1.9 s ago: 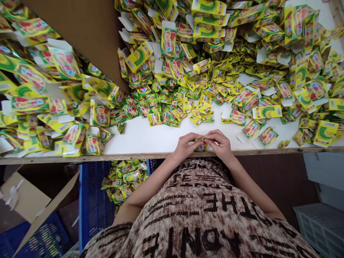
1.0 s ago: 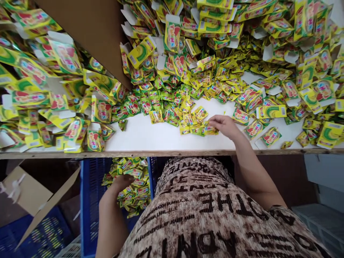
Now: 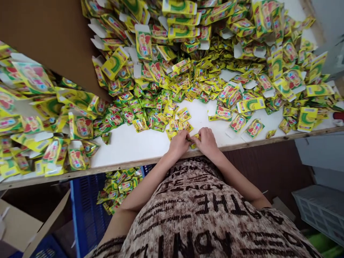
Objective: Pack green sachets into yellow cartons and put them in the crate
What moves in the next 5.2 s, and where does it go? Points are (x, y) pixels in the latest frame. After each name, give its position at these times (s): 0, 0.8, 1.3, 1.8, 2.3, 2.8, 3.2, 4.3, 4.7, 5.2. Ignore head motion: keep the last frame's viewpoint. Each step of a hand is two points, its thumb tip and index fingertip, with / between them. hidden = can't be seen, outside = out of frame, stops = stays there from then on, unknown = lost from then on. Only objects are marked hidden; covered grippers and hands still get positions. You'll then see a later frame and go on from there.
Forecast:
yellow carton: (223, 113) (209, 132) (203, 142) (202, 142) (197, 142) (197, 142) (197, 142) hidden hidden hidden
bunch of green and yellow sachets: (195, 138) (232, 130) (204, 132) (201, 136) hidden hidden hidden hidden hidden hidden
bunch of green and yellow sachets: hidden hidden hidden hidden hidden hidden hidden (179, 128) (184, 132) (191, 130)
left hand: (191, 141)/(190, 139) (211, 126)/(203, 127) (199, 138)/(199, 138) (206, 144)/(203, 139) (195, 141)/(199, 138) (193, 135)/(193, 130) (197, 137)/(198, 134) (139, 167)/(137, 172) (165, 131)/(160, 133) (189, 136)/(188, 135)
right hand: (193, 136)/(197, 135) (231, 130)/(232, 126) (205, 133)/(201, 131) (205, 137)/(202, 137) (202, 138)/(199, 134) (199, 132)/(196, 131) (201, 135)/(200, 133) (176, 128)/(179, 125) (180, 133)/(185, 129) (191, 134)/(196, 130)

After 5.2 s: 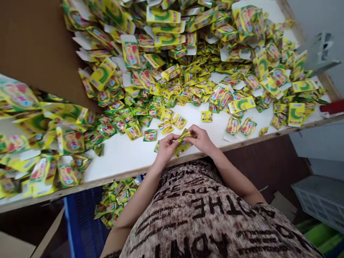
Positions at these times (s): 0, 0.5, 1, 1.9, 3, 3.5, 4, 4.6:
yellow carton: (233, 125) (201, 137) (192, 136) (193, 137) (182, 149) (184, 153) (182, 149) (182, 150)
bunch of green and yellow sachets: (184, 135) (203, 129) (202, 131) (202, 131) hidden hidden hidden hidden
left hand: (183, 141)/(182, 140) (187, 134)/(185, 129) (186, 137)/(191, 130) (198, 142)/(192, 136) (183, 145)/(186, 142) (183, 153)/(185, 144) (180, 141)/(180, 136) (182, 148)/(182, 141)
right hand: (185, 139)/(190, 135) (205, 130)/(207, 123) (200, 129)/(203, 126) (199, 131)/(197, 129) (188, 139)/(187, 137) (185, 151)/(185, 148) (182, 141)/(182, 138) (185, 145)/(183, 143)

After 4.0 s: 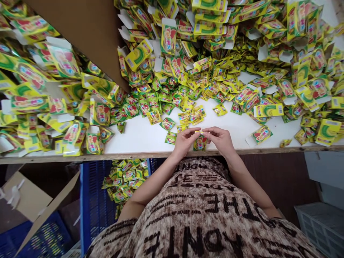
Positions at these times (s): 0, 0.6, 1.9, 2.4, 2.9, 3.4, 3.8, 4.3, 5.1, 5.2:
yellow carton: (262, 134) (262, 134) (262, 134) (262, 137) (204, 128) (194, 138) (198, 144) (199, 146) (201, 145) (202, 146)
bunch of green and yellow sachets: hidden hidden (190, 137) (274, 134) (217, 131) (206, 133) (205, 133) (201, 141) hidden hidden
left hand: (201, 133)/(201, 129) (201, 141)/(202, 134) (187, 138)/(187, 137) (215, 143)/(214, 139) (204, 141)/(198, 128) (191, 132)/(189, 129) (200, 140)/(198, 138) (204, 148)/(201, 137) (200, 141)/(205, 138) (201, 142)/(205, 139)
right hand: (204, 134)/(203, 132) (204, 139)/(203, 136) (190, 136)/(195, 136) (263, 135)/(268, 131) (214, 132)/(216, 131) (203, 134)/(206, 133) (206, 134)/(204, 129) (204, 148)/(203, 146) (211, 142)/(206, 139) (211, 142)/(209, 140)

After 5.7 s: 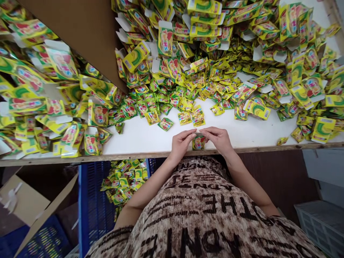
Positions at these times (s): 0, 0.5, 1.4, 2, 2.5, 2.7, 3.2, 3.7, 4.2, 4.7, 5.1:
yellow carton: (257, 110) (257, 110) (257, 110) (257, 110) (257, 110) (257, 110) (262, 110) (212, 125) (198, 141) (201, 141) (201, 142)
bunch of green and yellow sachets: hidden hidden (182, 116) (169, 125) (200, 128) (211, 126) (251, 133) (250, 130) (204, 130) (209, 129) (209, 130)
right hand: (202, 133)/(200, 131) (201, 138)/(200, 134) (179, 120)/(179, 111) (169, 128)/(167, 124) (201, 128)/(204, 126) (209, 131)/(212, 123) (250, 134)/(248, 131) (246, 130)/(245, 127) (204, 130)/(200, 126) (208, 135)/(204, 128) (209, 136)/(204, 127)

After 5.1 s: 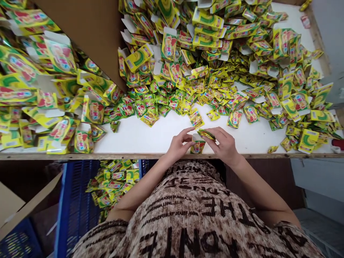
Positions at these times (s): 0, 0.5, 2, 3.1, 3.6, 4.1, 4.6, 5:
yellow carton: (197, 145) (198, 146) (200, 149) (199, 144) (201, 146) (142, 175) hidden hidden
bunch of green and yellow sachets: hidden hidden hidden hidden hidden (220, 122) (225, 116) (214, 116)
left hand: (196, 143)/(195, 129) (198, 144)/(197, 131) (199, 146)/(202, 143) (200, 142)/(201, 136) (202, 145)/(206, 139) (148, 169)/(153, 162) (121, 182)/(117, 187) (151, 156)/(153, 153)
right hand: (206, 140)/(201, 131) (203, 142)/(200, 139) (203, 145)/(202, 142) (204, 139)/(203, 136) (209, 134)/(206, 133) (220, 123)/(219, 120) (220, 119)/(225, 116) (213, 116)/(218, 115)

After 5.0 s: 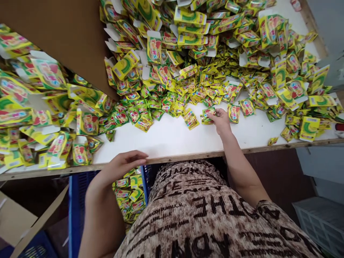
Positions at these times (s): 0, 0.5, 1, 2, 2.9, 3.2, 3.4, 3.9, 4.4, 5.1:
yellow carton: (233, 113) (233, 113) (233, 113) (190, 141) (181, 147) (182, 149) (182, 147) stops
bunch of green and yellow sachets: (209, 115) (212, 125) (227, 135) (199, 134) hidden hidden hidden hidden hidden hidden
yellow sachet: (191, 119) (201, 125) (210, 129) (203, 125) stops
left hand: (147, 162)/(150, 158) (206, 126)/(207, 122) (226, 121)/(223, 118) (192, 141)/(190, 140) (184, 146)/(187, 139) (181, 145)/(185, 139) (179, 140)/(180, 135) (182, 140)/(182, 138) (185, 146)/(184, 136) (187, 147)/(191, 139)
right hand: (207, 115)/(212, 113) (210, 125)/(215, 121) (225, 134)/(226, 133) (197, 135)/(195, 135) (187, 142)/(184, 138) (185, 145)/(184, 142) (185, 138)/(182, 135) (184, 139)/(184, 138) (187, 141)/(185, 140) (209, 110)/(207, 103)

